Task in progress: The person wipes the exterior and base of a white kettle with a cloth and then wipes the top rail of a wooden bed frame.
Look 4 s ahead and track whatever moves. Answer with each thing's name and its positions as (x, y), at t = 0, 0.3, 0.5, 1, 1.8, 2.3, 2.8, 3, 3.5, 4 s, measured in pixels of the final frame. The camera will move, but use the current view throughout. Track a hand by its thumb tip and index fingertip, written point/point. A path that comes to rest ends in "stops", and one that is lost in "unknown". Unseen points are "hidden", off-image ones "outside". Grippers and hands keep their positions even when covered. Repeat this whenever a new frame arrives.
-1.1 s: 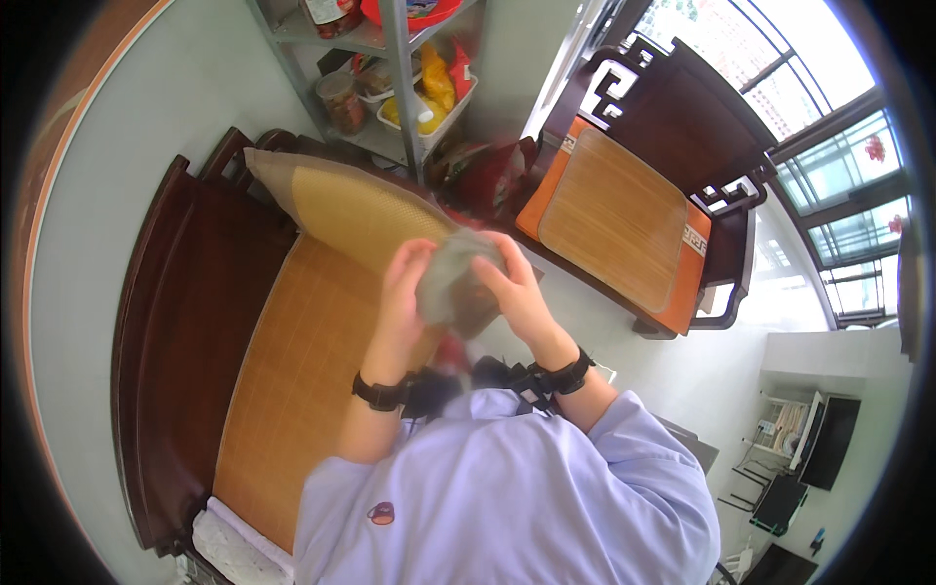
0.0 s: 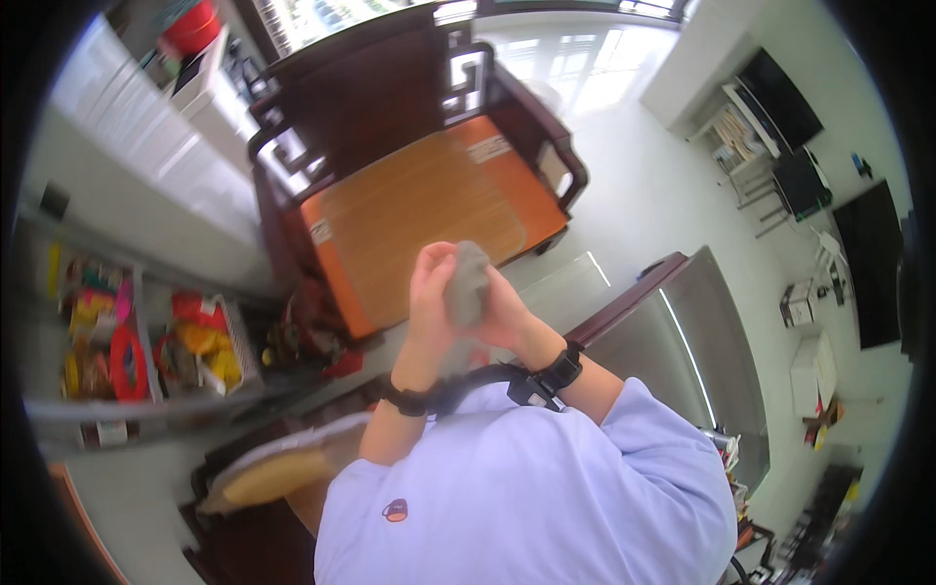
gray cloth: (468, 284) (567, 204) (617, 185) (704, 192) (704, 100) (639, 34) outside outside outside (322, 10)
left hand: (449, 259)/(453, 248) (556, 200)/(552, 180) (611, 181)/(608, 161) (694, 195)/(699, 186) (726, 29)/(740, 11) outside outside outside outside (314, 10)/(310, 15)
right hand: (477, 263)/(449, 266) (596, 196)/(562, 185) (644, 189)/(616, 170) (719, 195)/(711, 181) (714, 98)/(706, 94) (645, 29)/(638, 28) outside outside outside (316, 4)/(313, 16)

